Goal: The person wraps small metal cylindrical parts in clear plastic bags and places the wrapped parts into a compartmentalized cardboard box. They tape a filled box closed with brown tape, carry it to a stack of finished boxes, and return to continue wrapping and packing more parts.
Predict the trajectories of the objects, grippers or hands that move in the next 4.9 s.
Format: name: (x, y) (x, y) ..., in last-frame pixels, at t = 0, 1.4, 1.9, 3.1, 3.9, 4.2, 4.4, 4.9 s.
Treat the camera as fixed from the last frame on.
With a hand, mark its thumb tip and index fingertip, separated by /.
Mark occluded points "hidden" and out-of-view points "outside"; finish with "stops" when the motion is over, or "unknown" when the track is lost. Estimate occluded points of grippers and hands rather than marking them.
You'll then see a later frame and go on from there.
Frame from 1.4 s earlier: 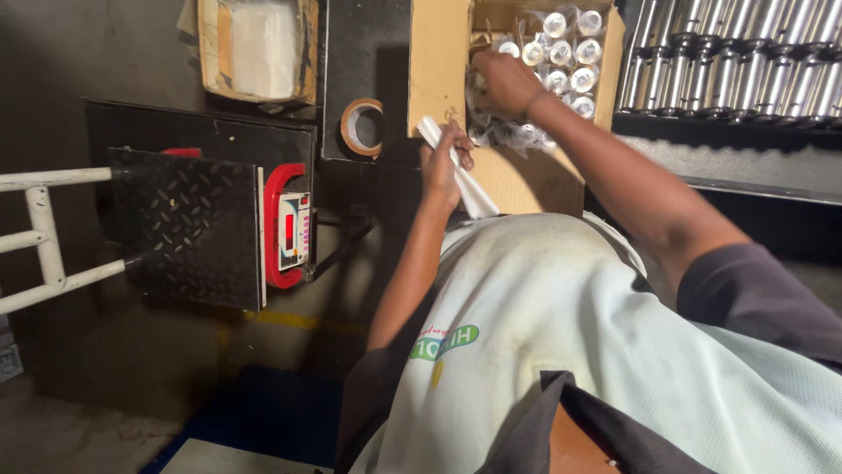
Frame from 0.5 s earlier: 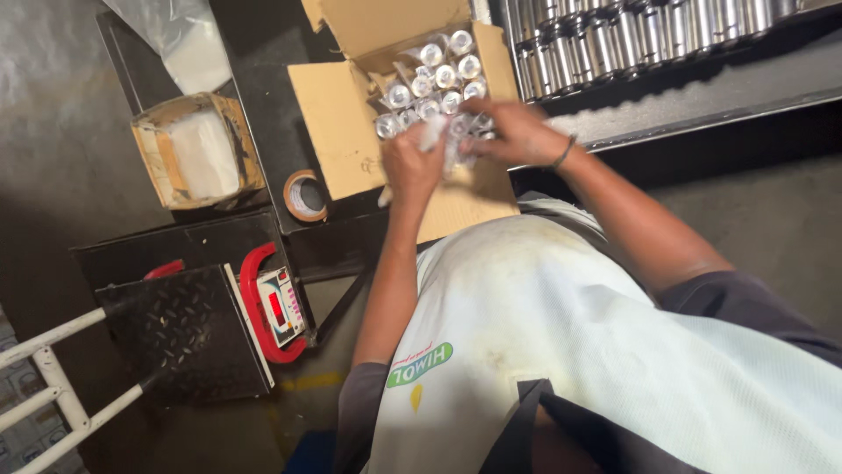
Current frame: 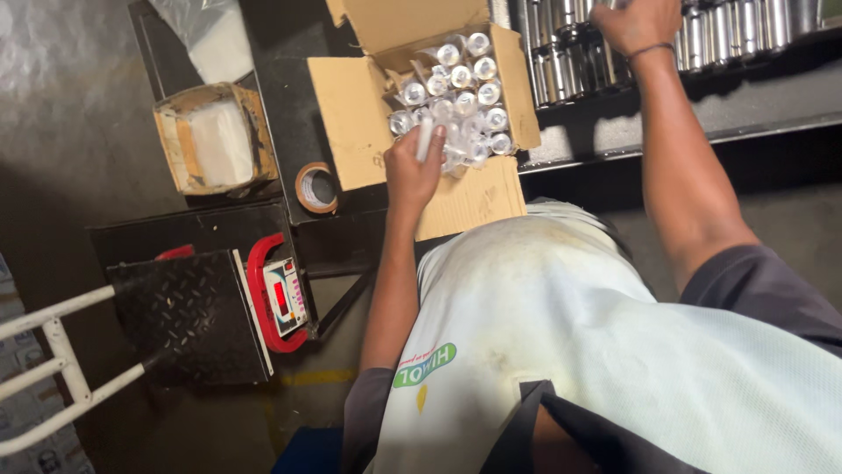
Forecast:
folded bundle of plastic bags: (424, 140) (409, 199) (461, 165) (415, 197) (407, 204) (416, 173) (449, 169) (426, 160)
clear plastic bag: (454, 142) (424, 108) (438, 103) stops
metal cylinder: (608, 11) (424, 104) (438, 103) stops
clear plastic bag: hidden hidden (480, 180) (452, 184) (385, 88) stops
metal cylinder: hidden hidden hidden (462, 197) (385, 88) stops
clear plastic bag: hidden hidden hidden hidden hidden (469, 159) (482, 181) (420, 138)
left hand: (433, 132)/(431, 136) (401, 174)/(398, 157) (475, 162)/(467, 158) (415, 164)/(422, 166) (406, 181)/(409, 167) (440, 144)/(435, 147) (460, 147)/(453, 146) (444, 148)/(437, 153)
right hand: (584, 13)/(605, 30) (400, 149)/(404, 120) (484, 179)/(480, 141) (461, 169)/(448, 162) (418, 157)/(423, 142) (468, 148)/(478, 133) (486, 148)/(479, 114) (535, 56)/(530, 77)

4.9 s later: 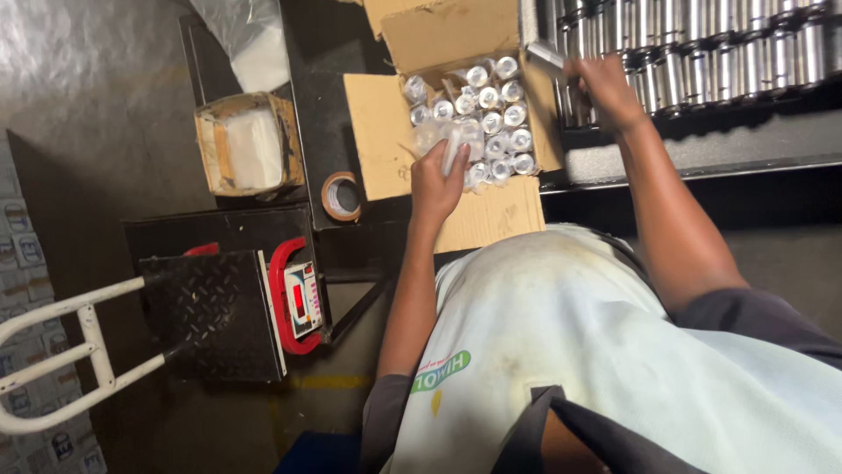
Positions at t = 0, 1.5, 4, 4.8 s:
white cardboard box with dividers: (468, 122) (468, 122) (468, 122) (448, 177)
folded bundle of plastic bags: (450, 155) (432, 206) (414, 231) (370, 199)
clear plastic bag: (445, 137) (438, 83) stops
metal cylinder: (550, 57) (438, 83) stops
left hand: (469, 144)/(461, 150) (430, 188)/(437, 180) (431, 227)/(421, 223) (403, 209)/(362, 185)
right hand: (562, 60)/(557, 81) (449, 115)/(453, 61) (443, 93)/(459, 70) (492, 206)/(519, 197)

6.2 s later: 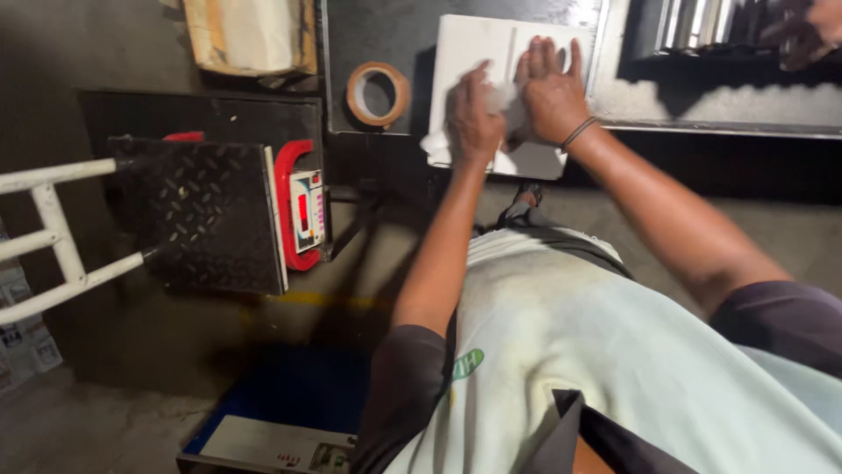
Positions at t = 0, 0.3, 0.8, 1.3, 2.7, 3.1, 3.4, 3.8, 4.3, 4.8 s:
white cardboard box with dividers: (510, 92) (521, 96) (516, 96) (515, 96) (508, 115) (504, 111) (501, 99) (501, 99) (501, 99) (495, 110)
roll of brown tape: (378, 95) (378, 95) (511, 40) (519, 85) (480, 221) (488, 207) (493, 198) (482, 195) (380, 154) (370, 67)
folded bundle of plastic bags: (460, 138) (496, 129) (515, 124) (473, 144) (479, 210) (474, 208) (471, 206) (421, 203) (375, 250) (402, 185)
left hand: (487, 102)/(492, 61) (518, 110)/(522, 72) (527, 106)/(506, 74) (520, 113)/(527, 82) (520, 224)/(494, 211) (503, 166)/(487, 157) (502, 180)/(500, 179) (440, 196)/(435, 192) (395, 226)/(392, 228) (410, 144)/(414, 149)
right hand: (535, 94)/(532, 40) (440, 77)/(430, 66) (520, 61)/(510, 46) (546, 100)/(548, 94) (419, 50)/(443, 74) (431, 65)/(444, 40) (489, 193)/(499, 175) (464, 169)/(476, 181) (360, 184)/(369, 168) (524, 54)/(529, 36)

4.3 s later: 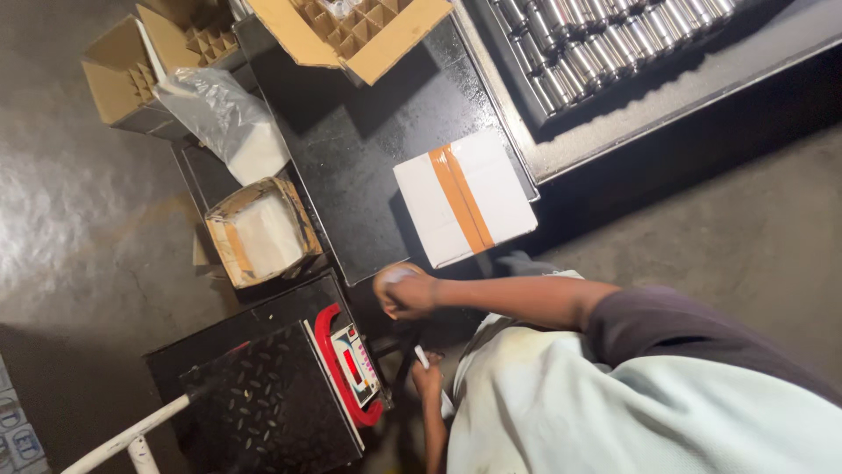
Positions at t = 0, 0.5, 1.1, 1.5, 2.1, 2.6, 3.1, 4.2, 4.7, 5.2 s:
white cardboard box with dividers: (464, 198) (464, 206) (466, 243) (324, 409) (292, 377) (277, 387) (374, 347) (840, 393) outside outside
roll of brown tape: (395, 283) (332, 232) stops
folded bundle of plastic bags: (430, 373) (426, 302) hidden hidden outside outside hidden (803, 348) outside (737, 429)
left hand: (437, 341)/(436, 344) (416, 266)/(422, 269) (433, 283)/(440, 286) (335, 378)/(344, 377) outside/(342, 467) (254, 468)/(253, 457) (422, 367)/(414, 378) (821, 364)/(799, 352) outside (764, 429)/(738, 415)
right hand: (389, 314)/(391, 298) (461, 161)/(457, 148) (434, 138)/(431, 155) (244, 345)/(250, 349) (296, 298)/(294, 294) (211, 338)/(230, 346) (280, 396)/(297, 397) outside outside outside

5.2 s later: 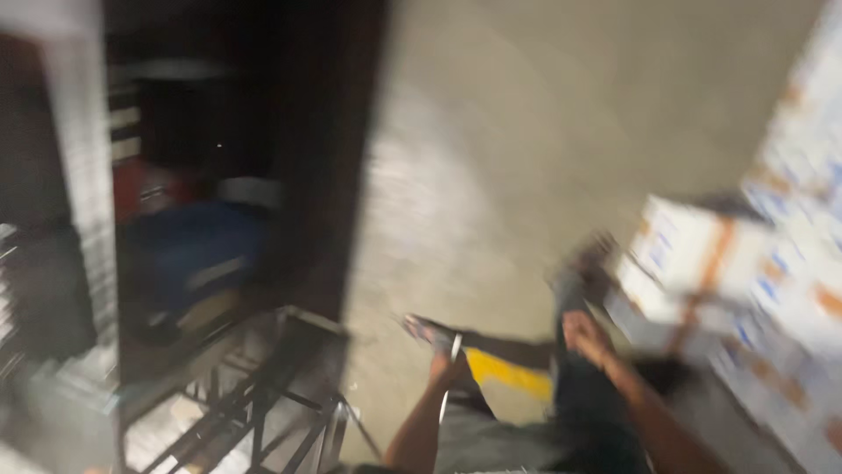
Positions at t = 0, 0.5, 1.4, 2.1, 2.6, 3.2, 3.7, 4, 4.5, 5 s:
white cardboard box with dividers: outside outside outside outside outside (38, 394) (49, 387) (55, 386) (37, 397) (19, 408)
folded bundle of plastic bags: (451, 362) outside outside outside (18, 468) (82, 454) (105, 432) (108, 435) (79, 442) (26, 432)
left hand: (475, 342)/(461, 339) outside outside/(147, 469) outside (15, 456)/outside (77, 433)/(71, 436) (100, 409)/(107, 414) (107, 413)/(111, 412) (68, 420)/(78, 420) (20, 415)/(20, 413)
right hand: (539, 305)/(536, 300) (374, 356)/(393, 365) outside outside (59, 399)/(42, 368) (113, 383)/(89, 359) (110, 388)/(92, 368) (104, 393)/(89, 372) (78, 387)/(75, 368) (5, 380)/outside

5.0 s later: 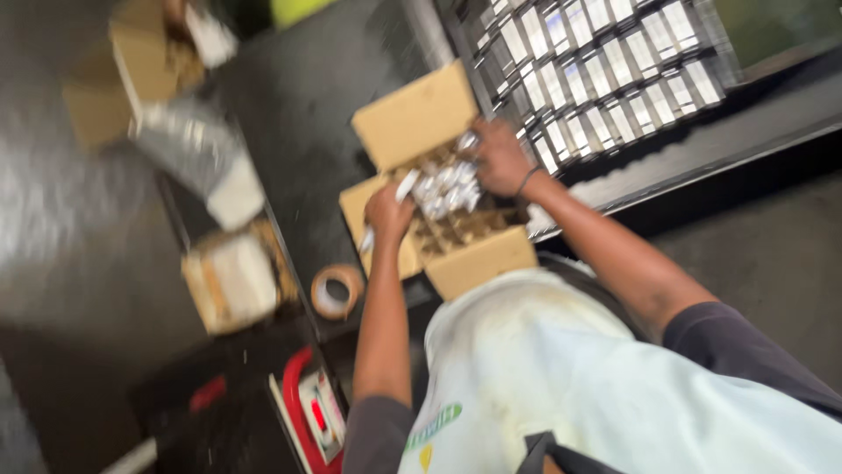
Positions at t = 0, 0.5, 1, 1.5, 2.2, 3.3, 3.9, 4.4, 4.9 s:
folded bundle of plastic bags: (392, 204) (385, 183) (396, 165) (392, 173) (399, 184) (436, 251) (444, 245) (447, 236) (492, 229)
clear plastic bag: hidden hidden hidden hidden hidden hidden (492, 228) (472, 229) (453, 218)
metal cylinder: hidden hidden hidden hidden hidden hidden hidden (563, 167) (514, 212)
left hand: (412, 190)/(408, 185) (403, 170)/(399, 178) (418, 156)/(401, 164) (417, 166)/(400, 173) (412, 164)/(400, 165) (434, 216)/(446, 204) (462, 211)/(461, 209) (466, 224)/(457, 231) (495, 217)/(491, 211)
right hand: (475, 169)/(451, 151) (456, 141)/(464, 112) (446, 144)/(476, 104) (435, 156)/(473, 97) (448, 136)/(479, 83) (444, 156)/(444, 147) (496, 214)/(493, 198) (553, 158)/(572, 146) (527, 223)/(520, 204)

